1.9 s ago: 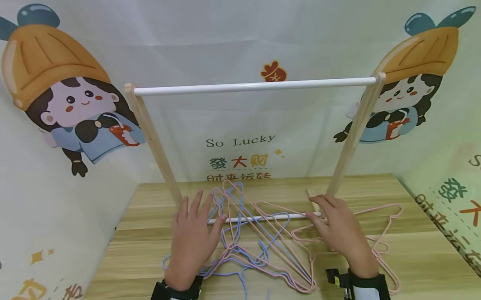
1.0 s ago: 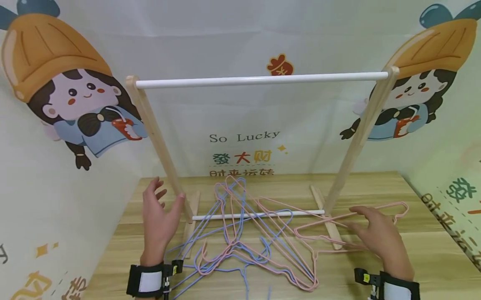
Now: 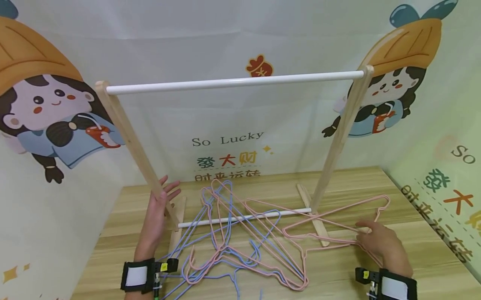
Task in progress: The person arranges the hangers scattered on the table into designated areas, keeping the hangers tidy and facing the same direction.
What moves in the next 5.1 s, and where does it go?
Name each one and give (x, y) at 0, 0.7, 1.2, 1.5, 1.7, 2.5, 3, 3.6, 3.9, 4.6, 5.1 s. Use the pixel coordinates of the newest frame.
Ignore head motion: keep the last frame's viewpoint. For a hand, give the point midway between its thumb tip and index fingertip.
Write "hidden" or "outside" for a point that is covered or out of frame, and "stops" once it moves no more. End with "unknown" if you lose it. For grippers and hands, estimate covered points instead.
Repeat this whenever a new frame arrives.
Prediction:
pink wire hanger: (343, 221) (339, 226) (337, 225) (334, 225) (331, 225) (323, 216) (323, 208) (325, 203) (327, 193) (338, 155) (345, 141)
right hand: (343, 224) (337, 234) (338, 231) (335, 235) (330, 235) (314, 208) (320, 200) (323, 192) (327, 184) (345, 147) (353, 129)

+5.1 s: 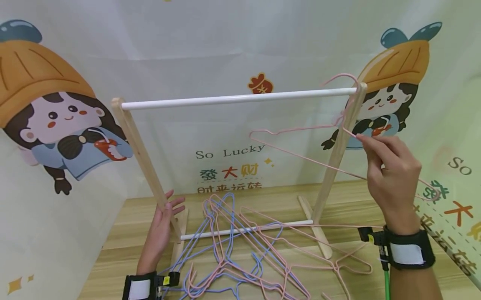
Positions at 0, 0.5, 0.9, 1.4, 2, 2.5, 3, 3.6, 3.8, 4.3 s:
right hand: (349, 141) (345, 146) (343, 148) (343, 152) (333, 171) (305, 199) (308, 217) (324, 232) (323, 235) (324, 236)

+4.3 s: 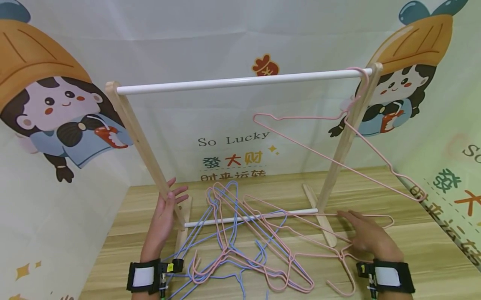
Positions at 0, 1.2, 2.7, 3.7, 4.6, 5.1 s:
pink wire hanger: (337, 233) (323, 233) (307, 215) (298, 198) (306, 171) (322, 149)
right hand: (328, 226) (327, 235) (315, 214) (312, 199) (326, 181) (343, 159)

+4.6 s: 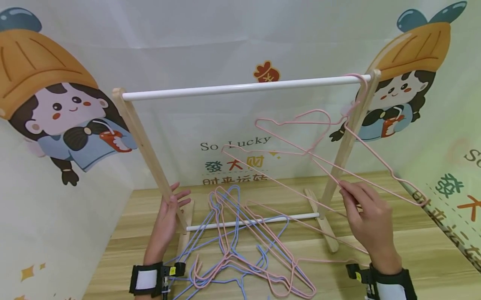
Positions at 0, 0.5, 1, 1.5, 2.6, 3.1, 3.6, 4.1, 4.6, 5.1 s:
pink wire hanger: (307, 175) (322, 153) (327, 144) (323, 146) stops
right hand: (327, 184) (343, 163) (348, 149) (346, 151) (345, 157) (337, 170) (311, 186) (293, 210) (299, 235) (298, 237)

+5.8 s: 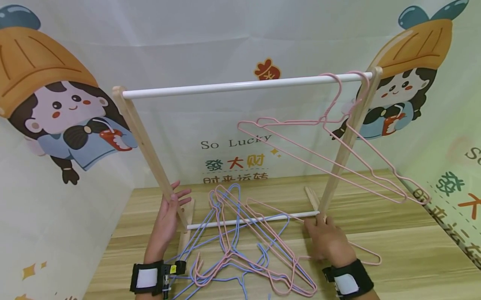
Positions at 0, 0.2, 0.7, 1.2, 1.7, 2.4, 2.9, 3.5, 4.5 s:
pink wire hanger: (305, 240) (305, 239) (304, 235) (301, 227) (300, 214) (300, 205) (297, 198) (294, 189) (312, 159)
right hand: (301, 236) (299, 237) (301, 234) (294, 228) (297, 215) (302, 206) (302, 199) (305, 190) (331, 161)

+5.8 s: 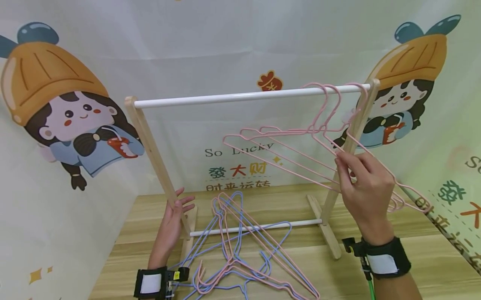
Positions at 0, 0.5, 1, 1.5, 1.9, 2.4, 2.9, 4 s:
right hand: (325, 155) (327, 157) (329, 158) (330, 158) (321, 169) (292, 192) (277, 201) (260, 260)

